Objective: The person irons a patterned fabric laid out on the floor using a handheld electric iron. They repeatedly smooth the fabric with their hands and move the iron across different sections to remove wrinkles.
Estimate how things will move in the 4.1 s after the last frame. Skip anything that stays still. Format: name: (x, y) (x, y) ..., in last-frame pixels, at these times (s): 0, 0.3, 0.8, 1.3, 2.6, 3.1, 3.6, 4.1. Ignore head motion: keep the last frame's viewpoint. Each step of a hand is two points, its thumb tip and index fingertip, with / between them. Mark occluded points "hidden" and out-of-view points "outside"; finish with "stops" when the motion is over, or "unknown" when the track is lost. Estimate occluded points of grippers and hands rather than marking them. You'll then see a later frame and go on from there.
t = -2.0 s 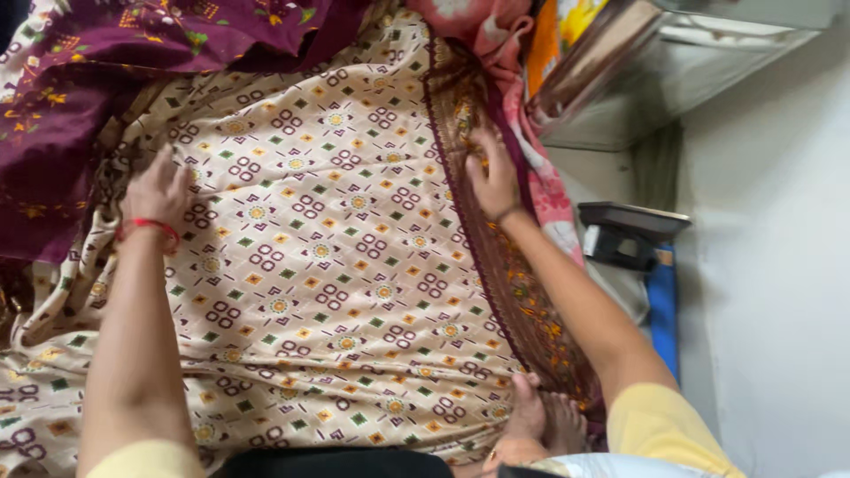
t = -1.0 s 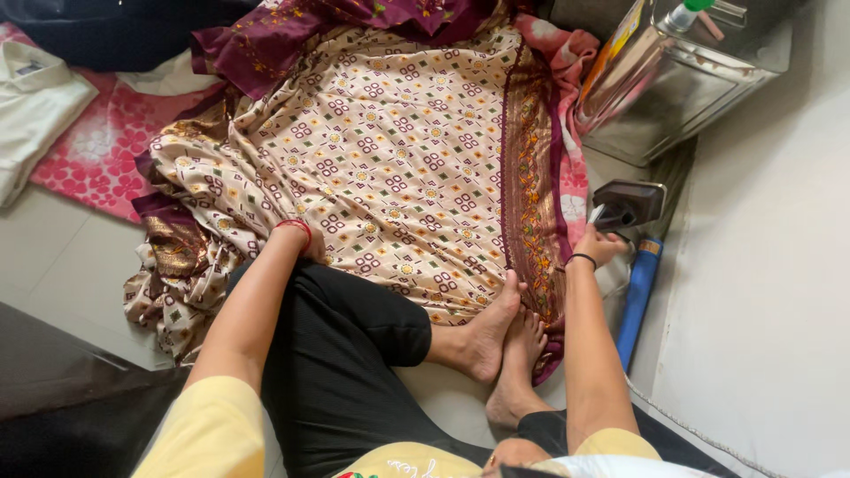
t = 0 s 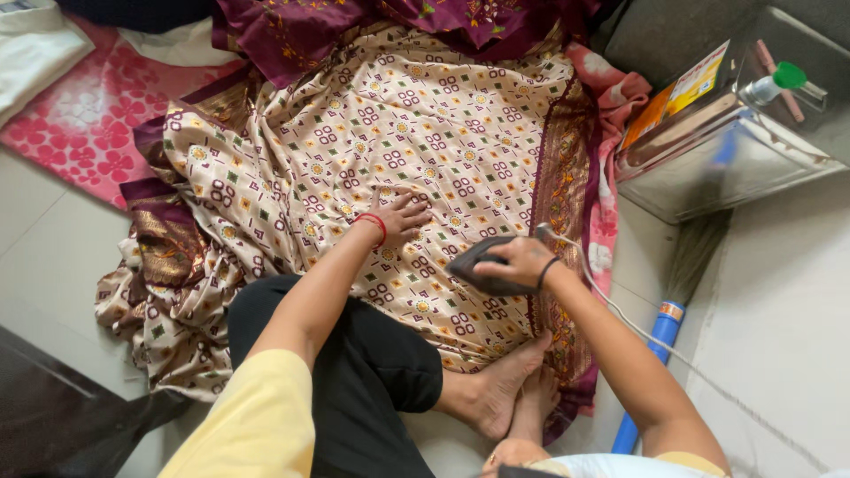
black electric iron: (491, 267) (485, 268) (484, 271) (448, 265) (473, 235) (370, 186) (361, 140) (376, 215)
left hand: (421, 234)/(431, 216) (414, 216)/(423, 195) (364, 276)/(378, 205) (340, 273)/(339, 193) (345, 143)/(340, 151) (291, 122)/(299, 125) (285, 118)/(287, 124) (278, 115)/(293, 122)
right hand: (484, 268)/(491, 258) (464, 258)/(480, 257) (461, 290)/(482, 279) (417, 281)/(443, 271) (443, 227)/(461, 227) (329, 171)/(351, 166) (318, 116)/(346, 121) (336, 219)/(366, 218)

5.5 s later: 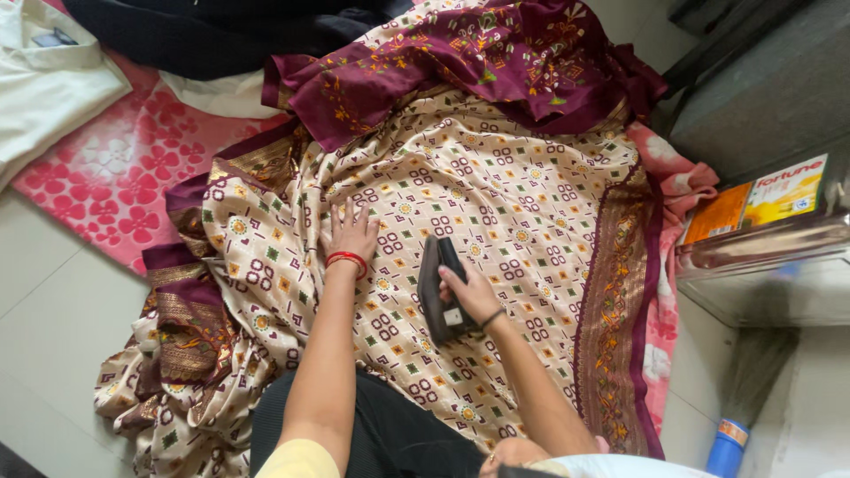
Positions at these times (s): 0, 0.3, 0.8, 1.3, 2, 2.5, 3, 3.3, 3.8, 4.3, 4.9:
black electric iron: (444, 289) (442, 278) (451, 148) (453, 220) (469, 206) (490, 199) (496, 320) (508, 276) (536, 193) (542, 319) (574, 294)
left hand: (376, 223)/(367, 202) (375, 225)/(365, 201) (383, 230)/(362, 199) (394, 225)/(390, 207) (413, 246)/(410, 219) (413, 244)/(407, 217) (431, 258)/(428, 231) (424, 262)/(421, 233) (420, 253)/(414, 224) (445, 264)/(437, 229) (471, 298)/(468, 266)
right hand: (444, 263)/(443, 267) (439, 251)/(444, 252) (451, 113)/(458, 122) (453, 189)/(464, 197) (473, 179)/(483, 176) (493, 171)/(500, 177) (501, 295)/(508, 300) (513, 249)/(520, 254) (542, 164)/(545, 171) (551, 291)/(561, 285) (582, 265)/(587, 273)

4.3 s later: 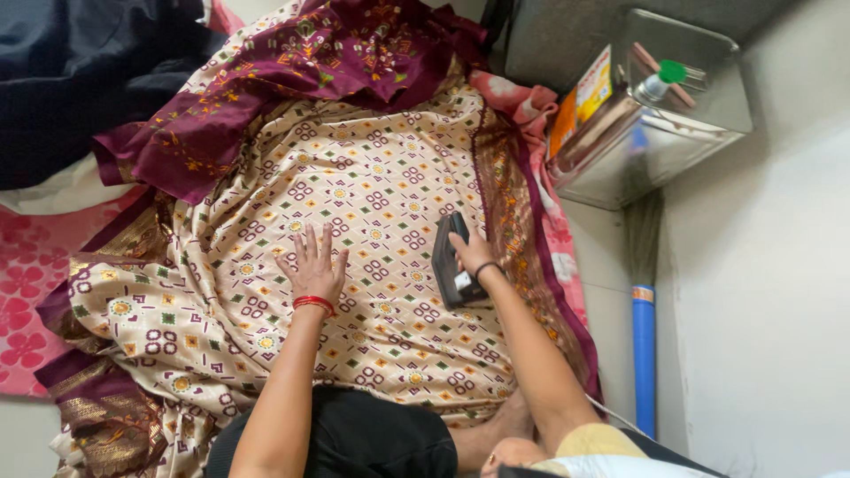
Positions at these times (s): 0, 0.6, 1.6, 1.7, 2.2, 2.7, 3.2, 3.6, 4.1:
black electric iron: (456, 262) (471, 231) (508, 266) (510, 268) (517, 200) (531, 213) (543, 275) (537, 303) (571, 321)
left hand: (345, 252)/(326, 225) (385, 271)/(372, 245) (380, 268)/(365, 241) (380, 268)/(366, 241) (381, 266)/(365, 240) (384, 270)/(371, 242) (387, 278)/(372, 246) (385, 280)/(367, 246) (376, 280)/(360, 246)
right hand: (451, 235)/(460, 226) (468, 202)/(476, 207) (507, 236)/(514, 243) (511, 241)/(518, 248) (518, 171)/(524, 179) (530, 178)/(534, 189) (542, 244)/(546, 253) (536, 281)/(540, 286) (578, 294)/(577, 298)

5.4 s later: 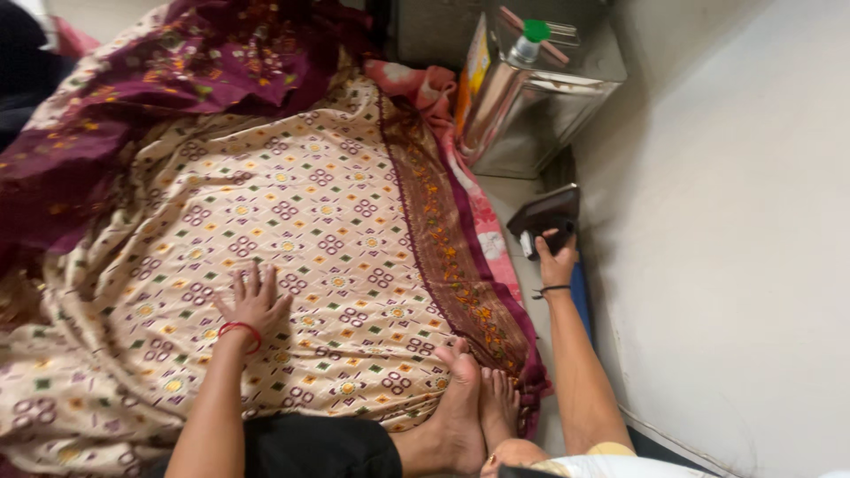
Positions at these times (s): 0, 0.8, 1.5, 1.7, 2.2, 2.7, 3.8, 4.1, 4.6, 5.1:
cream and maroon patterned saree: (259, 239) (259, 239) (262, 237) (254, 239) (288, 271) (291, 324) (263, 310) (257, 293) (248, 309) (256, 314)
left hand: (293, 296)/(273, 265) (201, 265)/(196, 254) (156, 236)/(154, 232) (136, 234)/(135, 231) (138, 311)/(146, 298) (171, 469)/(176, 450) (226, 249)/(241, 249) (192, 244)/(233, 253) (158, 258)/(173, 245) (152, 254)/(155, 240)
right hand: (539, 236)/(553, 231) (529, 265)/(552, 270) (437, 182)/(441, 177) (441, 179)/(443, 175) (499, 226)/(492, 226) (525, 334)/(514, 317) (364, 243)/(370, 244) (298, 176)/(312, 181) (258, 263)/(259, 257) (246, 262)/(246, 253)

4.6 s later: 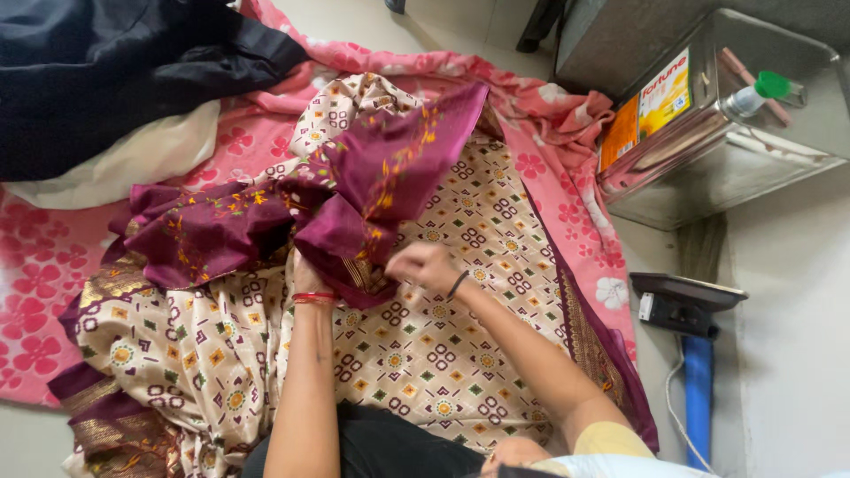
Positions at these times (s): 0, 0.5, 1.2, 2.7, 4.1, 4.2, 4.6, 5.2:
cream and maroon patterned saree: (372, 305) (373, 310) (385, 342) (419, 292) (357, 238) (369, 240) (370, 226) (398, 249)
left hand: (305, 234)/(319, 223) (307, 231)/(307, 216) (380, 263)/(341, 226) (280, 59)/outside (254, 174)/(249, 160) (326, 172)/(321, 150) (306, 125)/(280, 108) (369, 296)/(356, 286)
right hand: (396, 265)/(394, 257) (372, 253)/(371, 243) (541, 267)/(531, 271) (583, 105)/(610, 71) (545, 202)/(549, 200) (524, 185)/(527, 178) (510, 146)/(526, 125) (540, 289)/(545, 279)

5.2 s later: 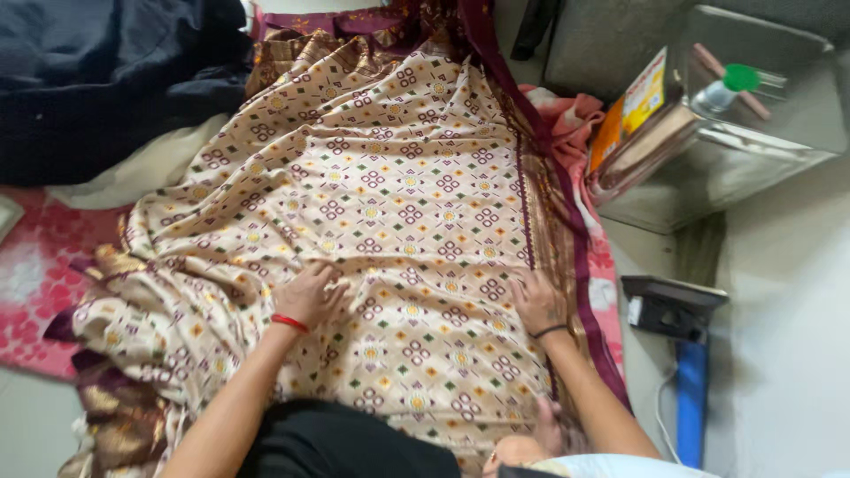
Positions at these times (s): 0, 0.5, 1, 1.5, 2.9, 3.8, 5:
black electric iron: (671, 307) (671, 307) (671, 307) (657, 272) (579, 302) (554, 353) (536, 342)
cream and maroon patterned saree: (372, 246) (373, 258) (355, 255) (355, 225) (353, 258) (361, 270) (364, 283)
left hand: (344, 289)/(332, 280) (283, 322)/(286, 303) (291, 286)/(269, 271) (308, 273)/(290, 250) (441, 405)/(442, 384) (370, 337)/(365, 307) (369, 390)/(374, 377)
right hand: (509, 282)/(515, 272) (554, 329)/(567, 330) (585, 297)/(601, 306) (639, 276)/(680, 290) (558, 280)/(581, 277) (530, 371)/(557, 350) (503, 344)/(516, 319)

